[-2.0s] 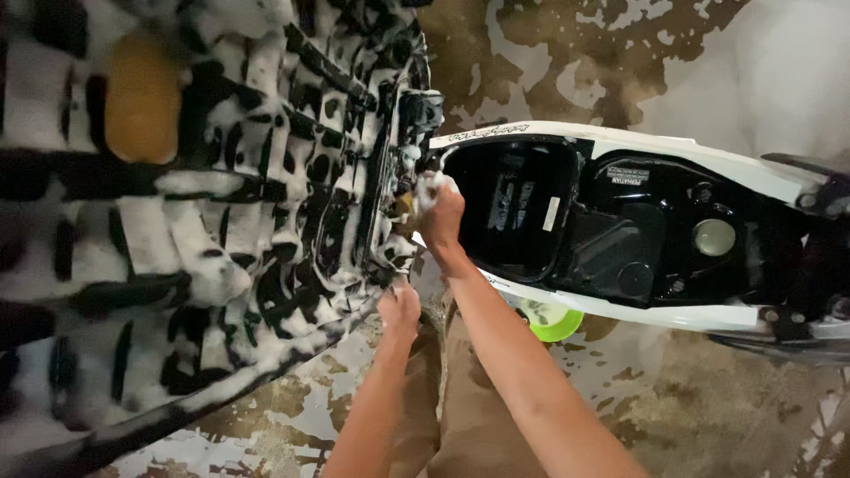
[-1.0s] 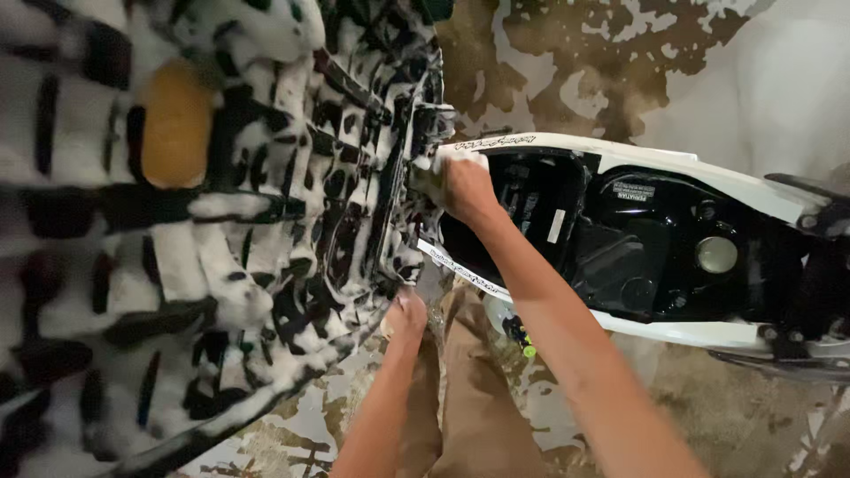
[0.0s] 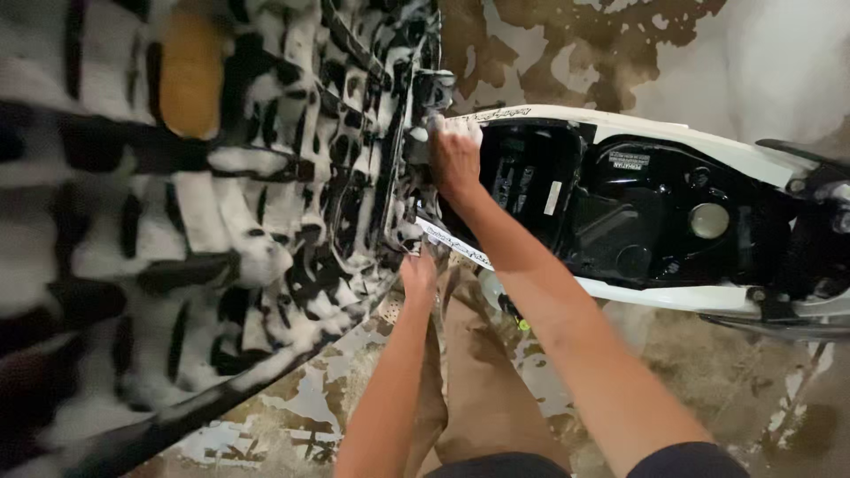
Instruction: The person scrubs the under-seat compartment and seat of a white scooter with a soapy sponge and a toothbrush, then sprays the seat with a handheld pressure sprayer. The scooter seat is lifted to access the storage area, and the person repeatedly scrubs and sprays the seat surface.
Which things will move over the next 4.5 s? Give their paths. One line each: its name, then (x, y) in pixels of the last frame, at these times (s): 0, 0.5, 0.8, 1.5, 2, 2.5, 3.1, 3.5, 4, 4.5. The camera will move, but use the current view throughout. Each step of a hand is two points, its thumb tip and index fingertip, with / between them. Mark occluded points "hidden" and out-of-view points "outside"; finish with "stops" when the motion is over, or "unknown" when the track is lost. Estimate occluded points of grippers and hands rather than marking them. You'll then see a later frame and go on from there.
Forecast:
yellow sponge: (438, 138) (436, 137) (470, 104) (439, 150) (430, 151) (429, 228) (434, 235) (445, 231) (449, 220) (444, 230)
left hand: (423, 241)/(423, 249) (444, 228)/(426, 223) (444, 225)/(426, 225) (442, 216)/(422, 215) (447, 221)/(437, 227) (454, 247)/(447, 231) (438, 237)/(435, 234) (450, 242)/(439, 235) (448, 243)/(440, 232) (445, 248)/(435, 239)
right hand: (433, 133)/(436, 121) (426, 147)/(431, 138) (463, 113)/(477, 112) (444, 166)/(444, 159) (444, 168)/(435, 160) (431, 248)/(439, 237) (465, 277)/(459, 253) (472, 251)/(471, 241) (472, 240)/(470, 230) (462, 246)/(464, 241)

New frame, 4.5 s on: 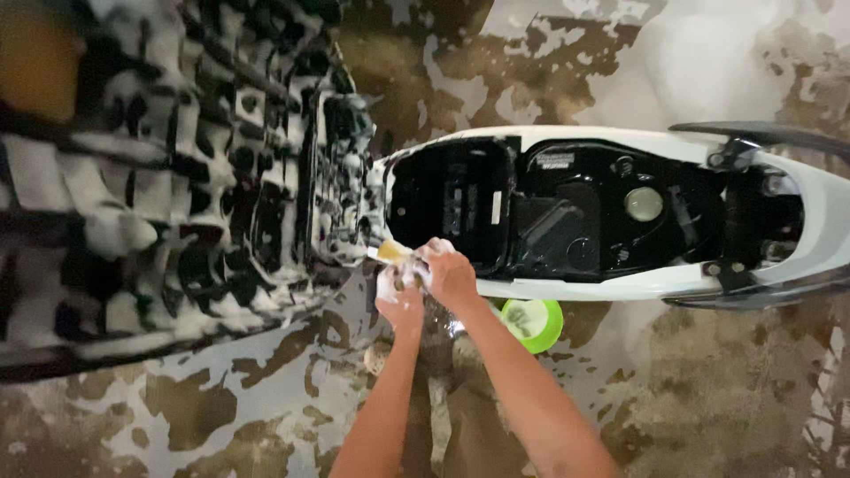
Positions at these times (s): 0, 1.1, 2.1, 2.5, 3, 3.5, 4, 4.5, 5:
yellow sponge: (400, 256) (361, 271) (380, 281) (393, 277) (473, 357) (592, 430) (709, 462) (655, 389) (628, 363)
left hand: (405, 276)/(395, 269) (382, 268)/(379, 265) (378, 262)/(377, 261) (375, 254)/(370, 250) (446, 317)/(443, 313) (511, 369)/(500, 364) (582, 406)/(572, 388) (560, 386)/(544, 376) (546, 354)/(522, 345)
right hand: (416, 268)/(418, 262) (417, 281)/(413, 264) (464, 300)/(458, 283) (449, 309)/(447, 286) (497, 336)/(490, 304) (530, 379)/(524, 363) (616, 398)/(624, 385) (591, 362)/(601, 354) (525, 351)/(523, 338)

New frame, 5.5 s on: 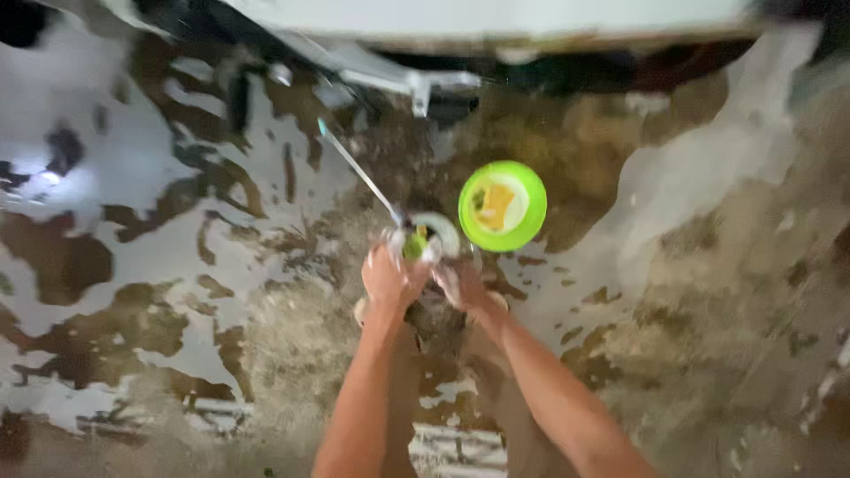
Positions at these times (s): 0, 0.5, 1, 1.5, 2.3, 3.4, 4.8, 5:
handheld pump pressure sprayer: (425, 240) (417, 237) (357, 251) (324, 267) (192, 119) (231, 192) (264, 242) (263, 248)
left hand: (433, 249)/(412, 238) (374, 239)/(358, 241) unknown
right hand: (436, 274)/(432, 269) (418, 272)/(426, 274) (359, 370)/(353, 361) outside/(243, 437) unknown

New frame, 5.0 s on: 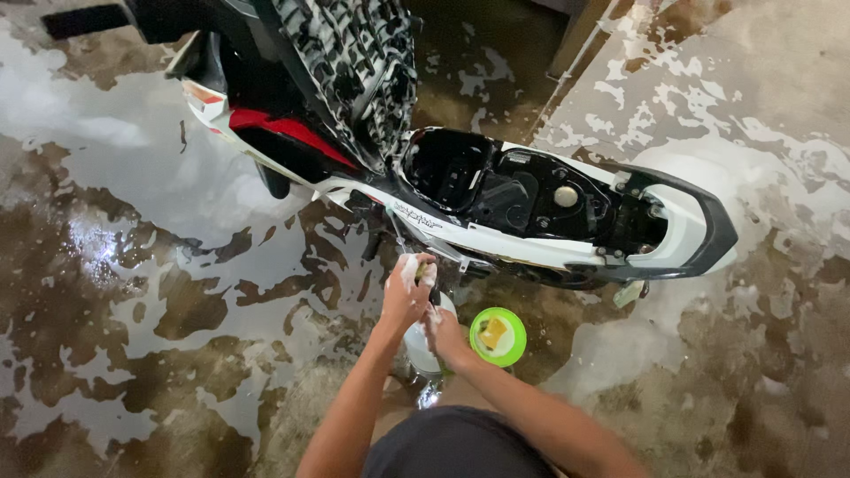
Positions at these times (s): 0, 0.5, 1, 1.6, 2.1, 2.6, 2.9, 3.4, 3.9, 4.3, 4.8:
handheld pump pressure sprayer: (428, 324) (458, 346) (572, 370) (637, 353) (643, 323) (644, 321) (612, 318) (563, 337) (574, 332) (514, 292) (464, 299)
left hand: (433, 266)/(432, 257) (469, 292)/(463, 284) (590, 316)/(574, 319) (645, 292)/(628, 293) (668, 255)/(656, 254) (671, 252)/(659, 252) (643, 216)/(617, 234) (573, 293)/(562, 285) (572, 269)/(554, 254) (440, 254)/(443, 254) (425, 236)/(440, 240)
right hand: (430, 309)/(424, 323) (464, 325)/(460, 342) (563, 343)/(556, 359) (608, 323)/(597, 327) (616, 298)/(599, 309) (605, 297)/(597, 316) (566, 309)/(567, 327) (546, 317)/(541, 334) (554, 295)/(533, 302) (525, 278)/(525, 301) (478, 283)/(479, 314)

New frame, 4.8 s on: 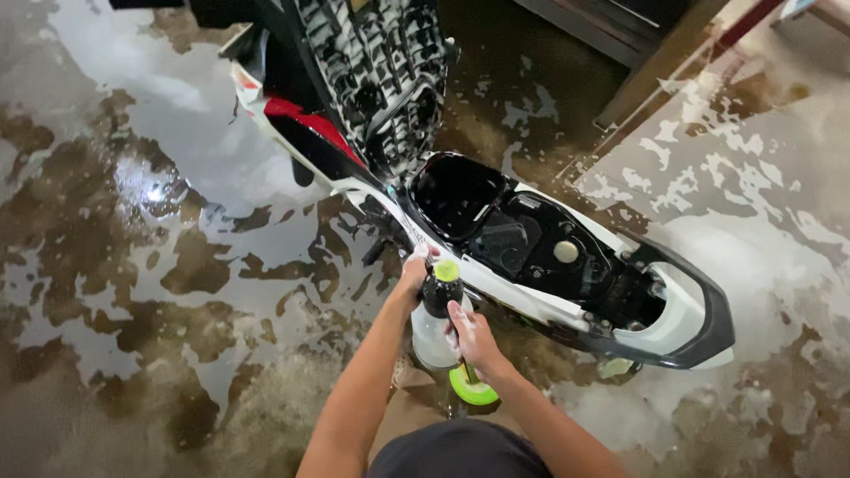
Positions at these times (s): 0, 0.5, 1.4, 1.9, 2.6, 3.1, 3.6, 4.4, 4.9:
handheld pump pressure sprayer: (440, 316) (444, 307) (452, 305) (455, 294) (453, 289) (444, 285) (429, 283) (421, 285) (434, 280)
left hand: (425, 246)/(438, 254) (428, 242)/(440, 246) (491, 239)/(472, 250) (490, 242)/(475, 250) (488, 235)/(473, 237) (475, 230)/(464, 232) (456, 238)/(446, 234) (445, 236)/(442, 231) (462, 223)/(460, 218)
right hand: (452, 306)/(446, 334) (441, 308)/(447, 324) (451, 305)/(453, 302) (456, 292)/(461, 292) (450, 281)/(455, 290) (442, 275)/(445, 287) (430, 277)/(432, 284) (426, 276)/(428, 284) (438, 267)/(437, 280)

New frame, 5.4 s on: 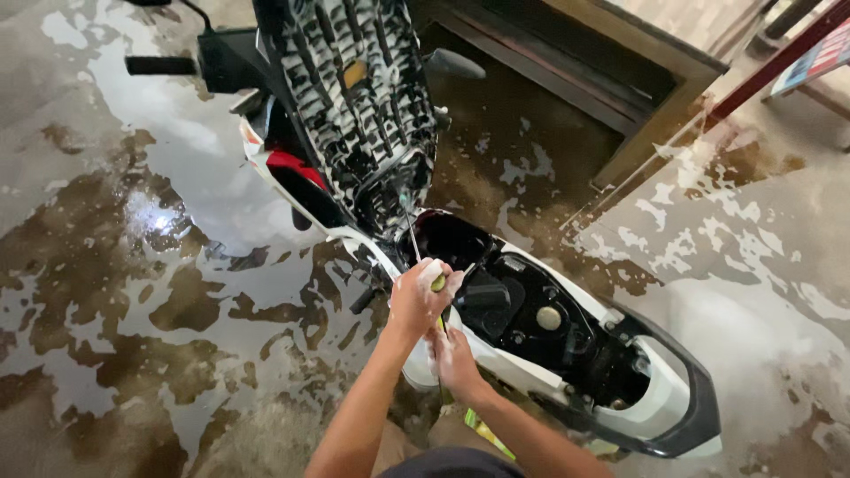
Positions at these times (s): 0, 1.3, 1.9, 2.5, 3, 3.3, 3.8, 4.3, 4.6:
handheld pump pressure sprayer: (428, 348) (407, 325) (421, 324) (429, 335) (425, 336) (419, 344) (433, 328) (422, 321) (428, 315)
left hand: (460, 275)/(446, 275) (439, 256)/(425, 258) (439, 255)/(427, 259) (443, 258)/(431, 263) (444, 263)/(430, 267) (440, 269)/(427, 275) (451, 268)/(439, 274) (455, 223)/(435, 236) (454, 262)/(437, 265)
right hand: (436, 326)/(426, 341) (423, 301)/(415, 325) (433, 306)/(428, 331) (433, 312)/(430, 337) (432, 315)/(429, 337) (425, 321)/(419, 343) (436, 316)/(430, 336) (433, 318)/(427, 339) (433, 306)/(426, 328)

